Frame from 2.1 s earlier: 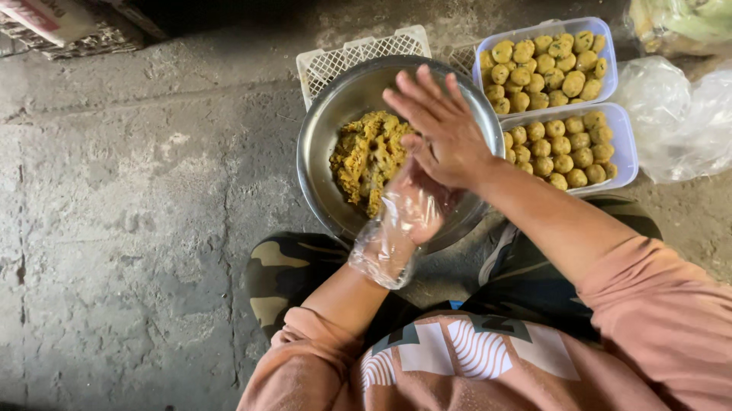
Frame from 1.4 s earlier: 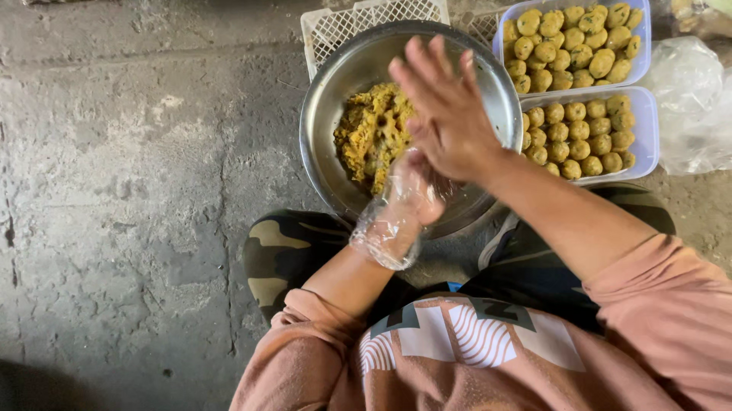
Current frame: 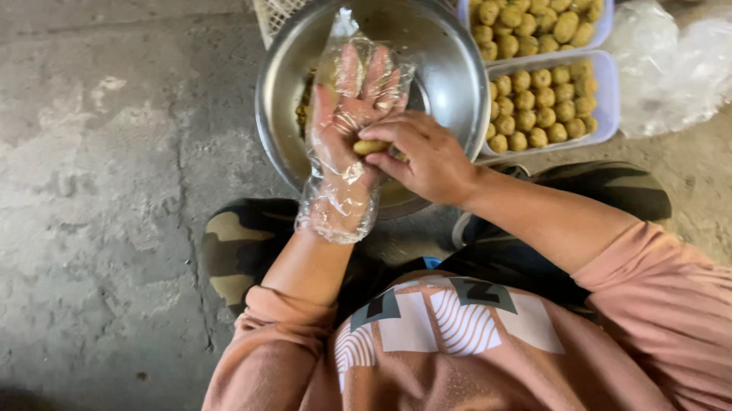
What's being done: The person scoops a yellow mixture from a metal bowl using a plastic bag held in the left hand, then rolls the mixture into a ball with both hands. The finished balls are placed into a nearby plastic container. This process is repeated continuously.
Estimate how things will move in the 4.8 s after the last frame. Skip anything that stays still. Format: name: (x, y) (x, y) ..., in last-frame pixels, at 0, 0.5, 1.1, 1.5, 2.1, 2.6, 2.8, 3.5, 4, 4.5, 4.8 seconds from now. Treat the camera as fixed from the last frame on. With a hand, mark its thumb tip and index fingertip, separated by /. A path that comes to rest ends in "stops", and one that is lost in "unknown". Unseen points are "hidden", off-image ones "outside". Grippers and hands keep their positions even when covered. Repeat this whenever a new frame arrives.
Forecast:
yellow dough ball: hidden hidden hidden hidden (414, 101) (409, 114) (396, 101) (458, 87) (463, 65) (461, 76) (484, 63)
left hand: (315, 84)/(355, 48) (307, 86)/(343, 45) (327, 90)/(325, 53) (324, 99)/(311, 67) (379, 112)/(374, 88) (391, 110)/(395, 96) (392, 101)/(396, 97) (373, 103)/(379, 83) (370, 110)/(377, 95) (374, 110)/(358, 91) (376, 113)/(370, 95)
right hand: (367, 161)/(366, 131) (514, 130)/(516, 114) (452, 95)/(450, 85) (406, 134)/(404, 127) (427, 96)/(413, 88) (404, 127)/(398, 83) (409, 115)/(399, 86) (448, 48)/(448, 85) (472, 29)/(448, 45) (472, 15)/(452, 59) outside/(470, 50)

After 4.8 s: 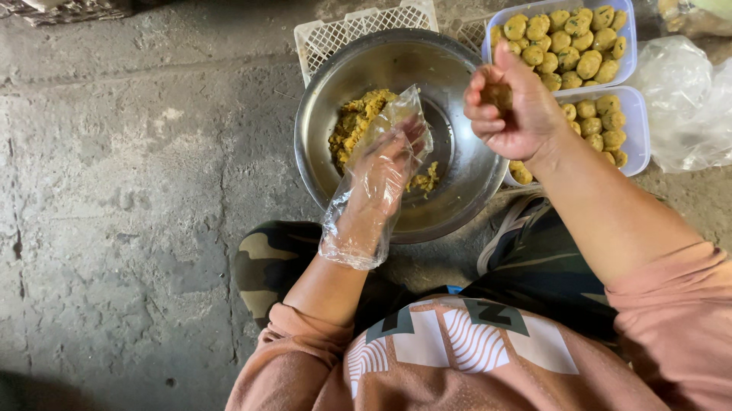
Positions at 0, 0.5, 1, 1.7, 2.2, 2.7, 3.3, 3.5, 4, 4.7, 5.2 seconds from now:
yellow dough ball: (496, 97) (476, 107) hidden hidden hidden hidden (398, 178) (410, 174) (530, 142) hidden hidden
left hand: (397, 140)/(393, 123) (378, 124)/(399, 108) (375, 129)/(411, 108) (378, 134)/(418, 95) (373, 175)/(354, 117) (358, 172)/(365, 108) (353, 122)/(394, 87) (365, 123)/(399, 94) (359, 120)/(395, 95) (340, 122)/(376, 94) (328, 126)/(360, 96)
right hand: (507, 39)/(482, 86) (496, 49)/(475, 86) (392, 199)/(365, 150) (394, 207)/(371, 147) (365, 227)/(335, 192) (374, 228)/(347, 157) (389, 198)/(389, 172) (408, 197)/(405, 155) (522, 133)/(523, 132) (516, 120)/(523, 117) (406, 198)/(411, 178)

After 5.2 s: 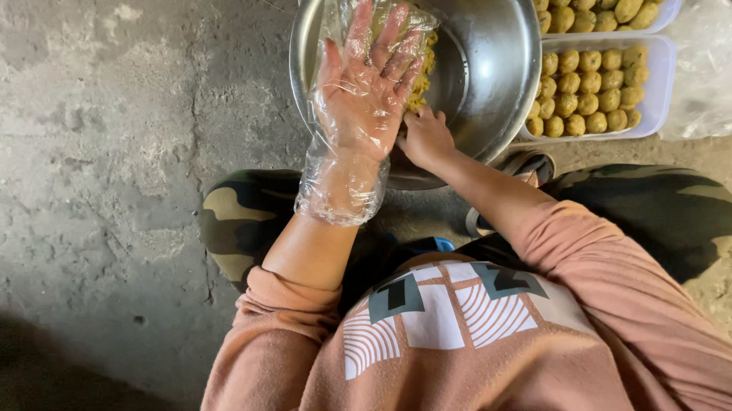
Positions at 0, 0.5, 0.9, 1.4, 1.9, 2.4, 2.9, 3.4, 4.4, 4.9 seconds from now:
yellow dough ball: hidden (462, 127) (444, 60) (450, 63) (453, 76) (521, 42) (559, 33) (537, 34) (564, 17) outside
left hand: (324, 40)/(369, 0) (377, 50)/(390, 39) (423, 58)/(429, 37) (422, 66)/(436, 51) (433, 68)/(442, 61) (428, 76)/(436, 72) (425, 61)/(425, 33) (413, 50)/outside (363, 42)/(383, 20) (388, 60)/(430, 40)
right hand: (399, 143)/(407, 120) (453, 130)/(458, 119) (436, 94)/(433, 41) (451, 63)/(439, 39) (450, 91)/(442, 55) outside/(513, 12) outside/(535, 23) outside outside outside

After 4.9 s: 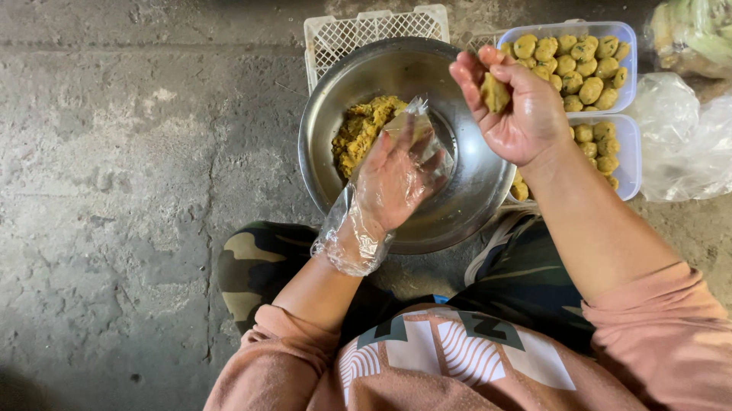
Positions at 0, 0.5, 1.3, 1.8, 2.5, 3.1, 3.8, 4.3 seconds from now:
yellow dough ball: (495, 92) hidden hidden hidden hidden (400, 182) (408, 182) (515, 113)
left hand: (382, 133)/(415, 118) (385, 158)/(410, 119) (365, 202)/(357, 160) (390, 159)/(396, 120) (378, 241)/(351, 188) (362, 118)/(417, 89) (367, 121)/(411, 102) (380, 134)/(413, 132)
right hand: (514, 47)/(493, 75) (405, 189)/(373, 145) (383, 244)/(343, 198) (396, 212)/(360, 134) (374, 233)/(352, 178) (402, 195)/(406, 165) (427, 197)/(404, 183) (525, 115)/(518, 104)

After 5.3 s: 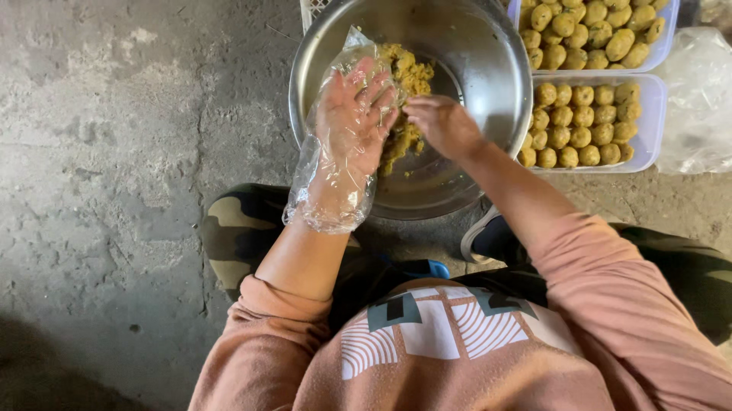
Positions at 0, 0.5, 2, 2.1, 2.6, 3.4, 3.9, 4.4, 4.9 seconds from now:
yellow dough ball: hidden hidden (487, 66) (516, 65) (525, 67) (457, 99) (525, 72) (512, 61) (510, 70)
left hand: (332, 73)/(369, 61) (381, 93)/(366, 75) (408, 106)/(412, 81) (407, 109)/(411, 91) (438, 114)/(442, 88) (422, 98)/(414, 92) (398, 100)/(391, 56) (374, 78)/(394, 52) (381, 84)/(396, 64)
right hand: (408, 122)/(405, 109) (434, 128)/(432, 130) (509, 42)/(479, 46) (511, 19)/(487, 47) outside/(517, 63) (436, 115)/(440, 88) (552, 9)/(519, 71) (533, 18)/(494, 22) outside/(510, 48)

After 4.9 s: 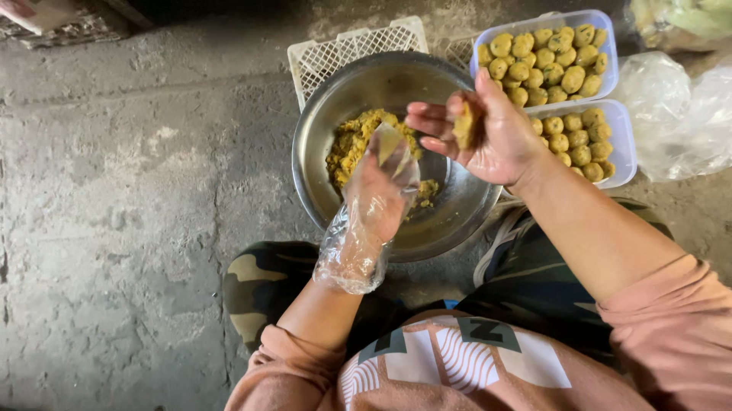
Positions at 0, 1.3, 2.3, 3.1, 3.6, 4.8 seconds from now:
yellow dough ball: (465, 126) hidden hidden (373, 192) (513, 113) hidden
left hand: (367, 150)/(379, 132) (369, 159)/(398, 128) (341, 171)/(367, 122) (325, 142)/(365, 103) (327, 143)/(356, 114) (346, 146)/(346, 119)
right hand: (485, 71)/(460, 111) (368, 196)/(347, 143) (366, 236)/(338, 186) (373, 208)/(371, 176) (511, 117)/(510, 103) (434, 207)/(429, 204)

